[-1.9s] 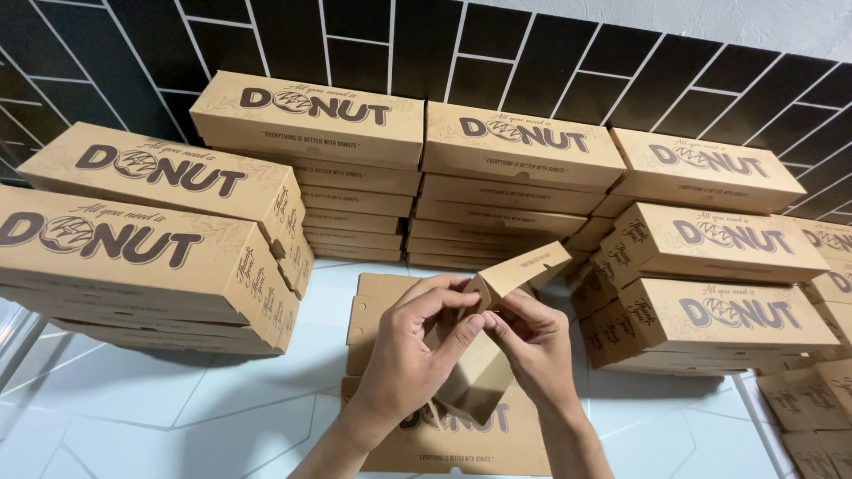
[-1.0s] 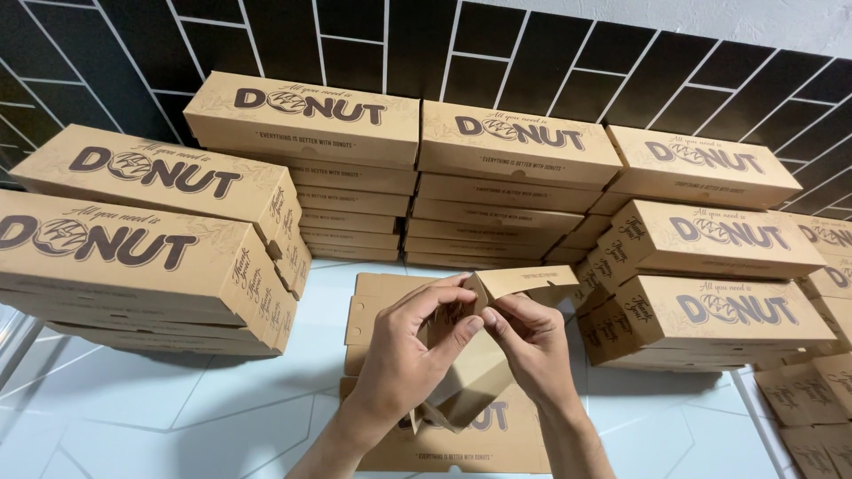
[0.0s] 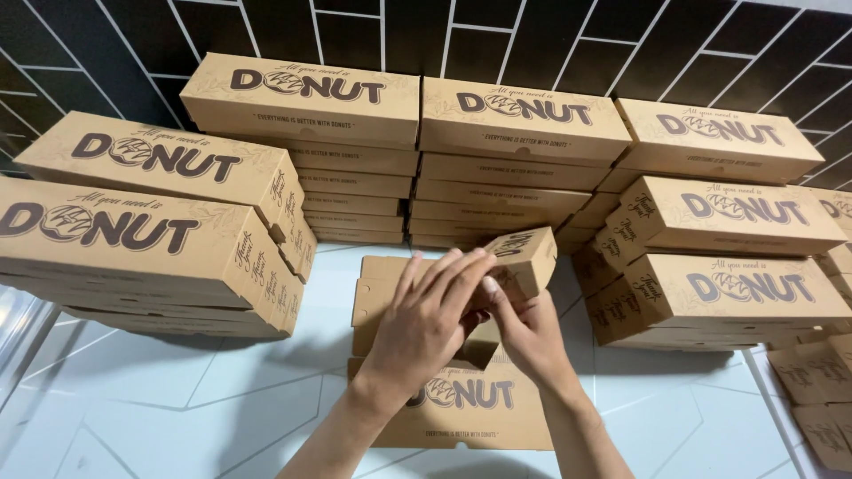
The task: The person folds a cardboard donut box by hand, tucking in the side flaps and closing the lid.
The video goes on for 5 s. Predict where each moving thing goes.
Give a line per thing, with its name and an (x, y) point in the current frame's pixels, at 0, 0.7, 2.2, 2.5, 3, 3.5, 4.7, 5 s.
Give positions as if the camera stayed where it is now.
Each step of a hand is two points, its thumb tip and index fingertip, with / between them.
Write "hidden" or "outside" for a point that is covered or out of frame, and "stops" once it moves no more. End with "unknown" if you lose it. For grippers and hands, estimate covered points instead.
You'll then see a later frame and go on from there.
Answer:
brown cardboard donut box: (506, 279) (502, 285) (509, 283) (511, 286) (514, 292) (513, 292) (502, 283) (477, 267)
left hand: (449, 309)/(488, 258) (451, 293)/(453, 249) (463, 283)/(460, 270) (464, 285)/(462, 271) (469, 293)/(466, 277) (466, 293)/(466, 278) (455, 312)/(452, 276) (448, 293)/(434, 291)
right hand: (484, 280)/(471, 276) (489, 277)/(503, 269) (475, 296)/(484, 276) (497, 305)/(476, 291) (476, 308)/(483, 284) (477, 312)/(477, 286) (485, 292)/(478, 287) (459, 316)/(446, 295)

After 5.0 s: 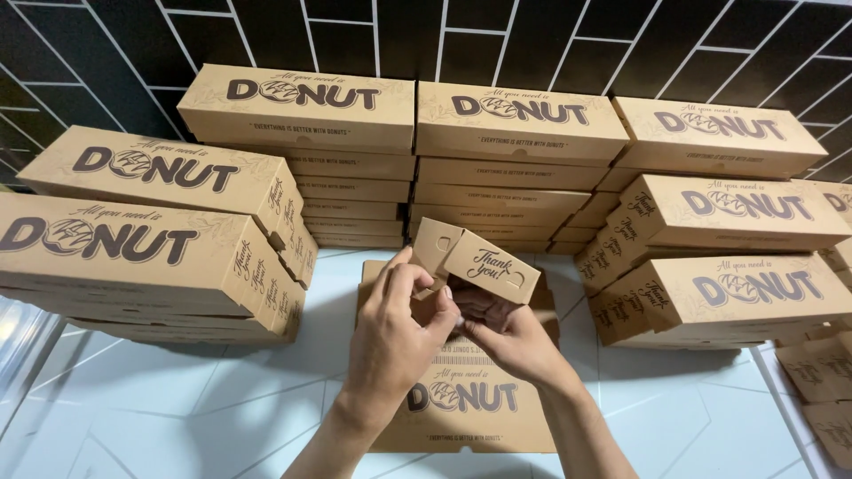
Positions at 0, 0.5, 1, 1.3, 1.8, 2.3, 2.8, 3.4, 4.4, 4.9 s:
brown cardboard donut box: (473, 266) (486, 272) (488, 272) (490, 270) (492, 276) (498, 293) (458, 257) (472, 300) (464, 299) (459, 302)
left hand: (444, 293)/(430, 291) (443, 295)/(432, 276) (442, 297)/(444, 297) (443, 298)/(445, 297) (457, 301)/(445, 268) (444, 332)/(474, 262) (377, 267)/(378, 224) (380, 296)/(385, 263) (371, 317)/(393, 269) (380, 302)/(392, 270)
right hand: (456, 315)/(444, 295) (464, 304)/(462, 289) (464, 304)/(460, 294) (463, 301)/(459, 290) (473, 297)/(469, 290) (452, 324)/(454, 296) (536, 317)/(551, 288) (550, 304)/(543, 276) (544, 322)/(540, 275) (546, 318)/(538, 284)

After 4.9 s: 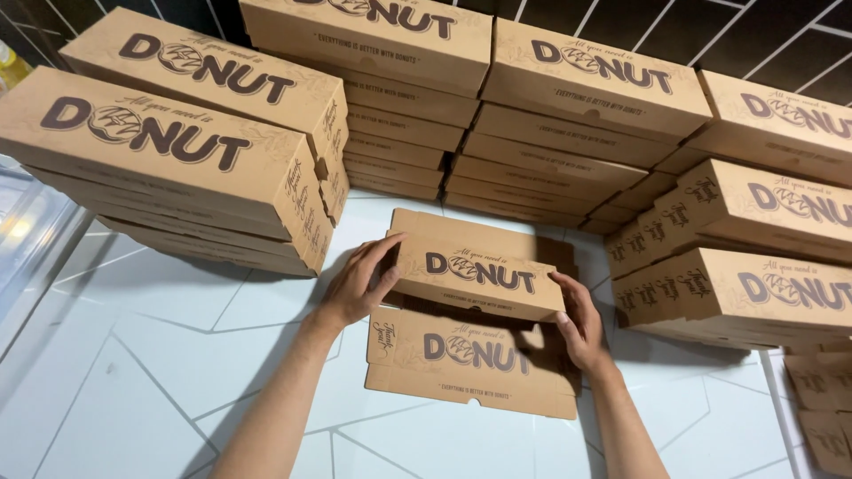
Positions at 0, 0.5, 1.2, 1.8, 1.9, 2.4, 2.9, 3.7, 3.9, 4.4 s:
brown cardboard donut box: (475, 279) (477, 284) (477, 279) (474, 280) (479, 279) (483, 286) (491, 288) (504, 304) (497, 306) (508, 314)
left hand: (394, 269)/(409, 236) (420, 295)/(439, 267) (433, 298)/(427, 256) (420, 300)/(424, 266) (420, 293)/(427, 266) (469, 300)/(448, 253) (433, 281)/(430, 251) (432, 336)/(430, 286) (433, 339)/(434, 301) (397, 312)/(404, 283)
right hand: (563, 310)/(558, 273) (529, 335)/(537, 278) (523, 319)/(537, 276) (524, 323)/(534, 281) (530, 316)/(542, 284) (534, 299)/(552, 264) (564, 316)/(569, 281) (584, 332)/(575, 310) (560, 325)/(541, 319) (527, 337)/(529, 345)

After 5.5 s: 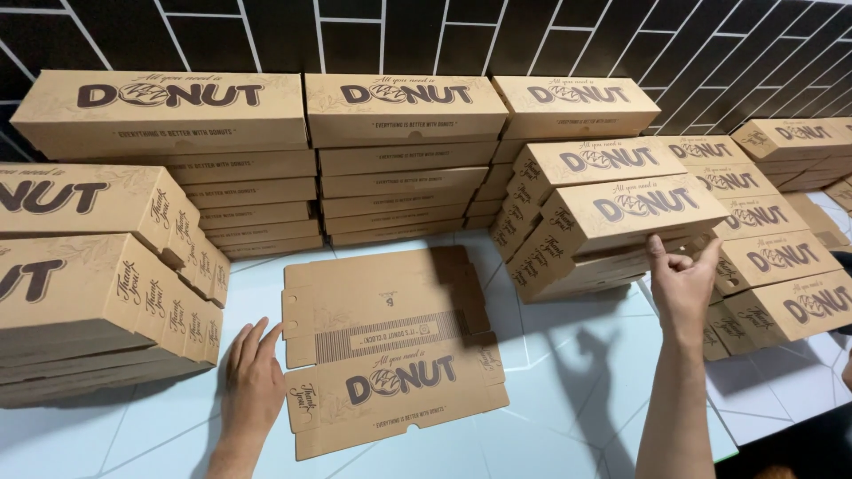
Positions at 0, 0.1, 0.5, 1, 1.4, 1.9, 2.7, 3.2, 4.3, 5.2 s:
left hand: (267, 358)/(277, 326) (267, 359)/(276, 327) (268, 358)/(277, 327) (297, 363)/(297, 328) (382, 444)/(366, 371) (364, 437)/(352, 411) (308, 434)/(313, 384) (262, 371)/(273, 348) (374, 294)/(360, 257) (356, 305)/(343, 278)
right hand: (654, 238)/(726, 240) (650, 243)/(719, 235) (558, 271)/(597, 259) (474, 380)/(474, 328) (458, 420)/(453, 357) (473, 406)/(453, 391) (518, 345)/(482, 322) (558, 308)/(541, 301) (393, 360)/(387, 314) (399, 298)/(410, 264)

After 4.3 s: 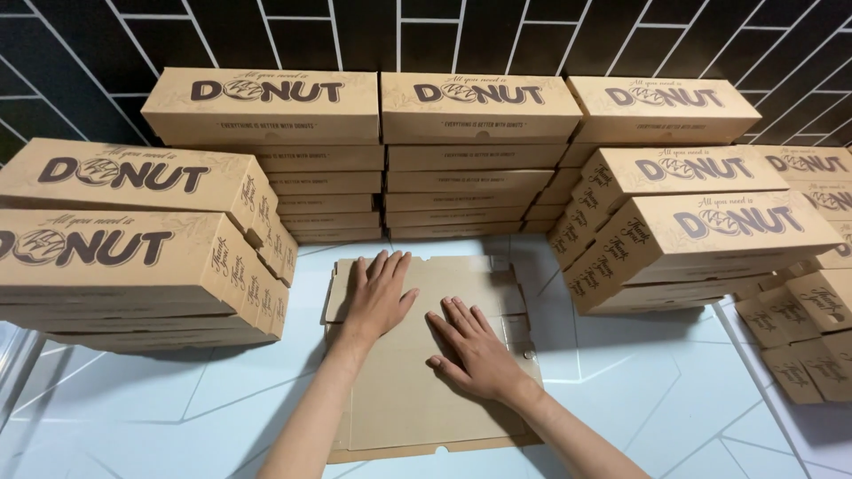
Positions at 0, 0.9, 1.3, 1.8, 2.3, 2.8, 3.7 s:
left hand: (417, 292)/(407, 255) (399, 301)/(389, 274) (420, 312)/(418, 281) (419, 311)/(415, 279) (417, 307)/(405, 278) (422, 349)/(412, 305) (432, 365)/(438, 363)
right hand: (430, 360)/(428, 313) (442, 298)/(455, 266) (421, 312)/(423, 275) (429, 307)/(438, 271) (431, 307)/(441, 271) (451, 289)/(460, 262) (431, 323)/(418, 293)

